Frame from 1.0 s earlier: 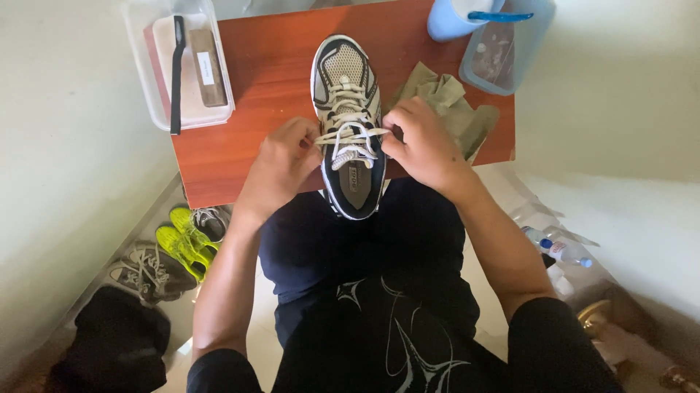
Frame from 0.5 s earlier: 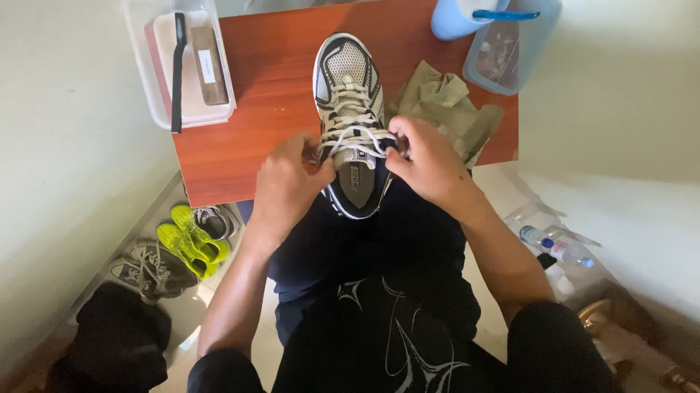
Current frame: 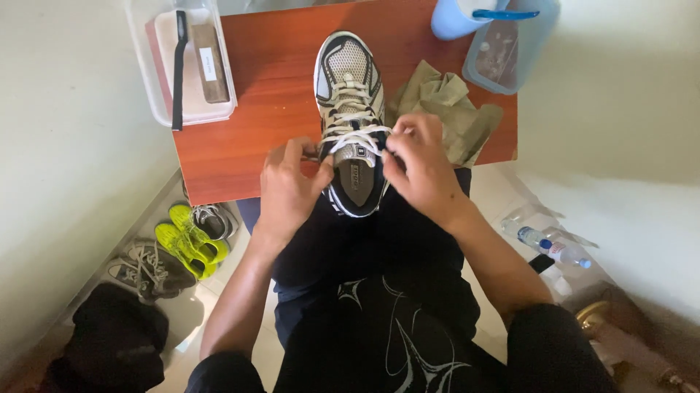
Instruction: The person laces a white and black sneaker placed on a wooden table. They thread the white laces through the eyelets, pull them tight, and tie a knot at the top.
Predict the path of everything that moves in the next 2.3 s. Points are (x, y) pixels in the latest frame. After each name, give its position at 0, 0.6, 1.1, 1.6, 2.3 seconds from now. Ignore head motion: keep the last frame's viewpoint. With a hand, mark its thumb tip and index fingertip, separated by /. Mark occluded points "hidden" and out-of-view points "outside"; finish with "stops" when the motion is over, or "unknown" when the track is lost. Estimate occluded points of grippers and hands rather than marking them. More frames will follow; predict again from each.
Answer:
white shoelace: (354, 129) (350, 122) (351, 118) (354, 117) (355, 110)
left hand: (332, 161)/(314, 151) (332, 165)/(326, 148) (348, 148)/(340, 149) (341, 149)/(341, 148) (354, 146)/(346, 139)
right hand: (381, 158)/(388, 149) (372, 147)/(372, 144) (375, 150)/(376, 143) (381, 146)/(375, 140) (375, 141)/(378, 136)

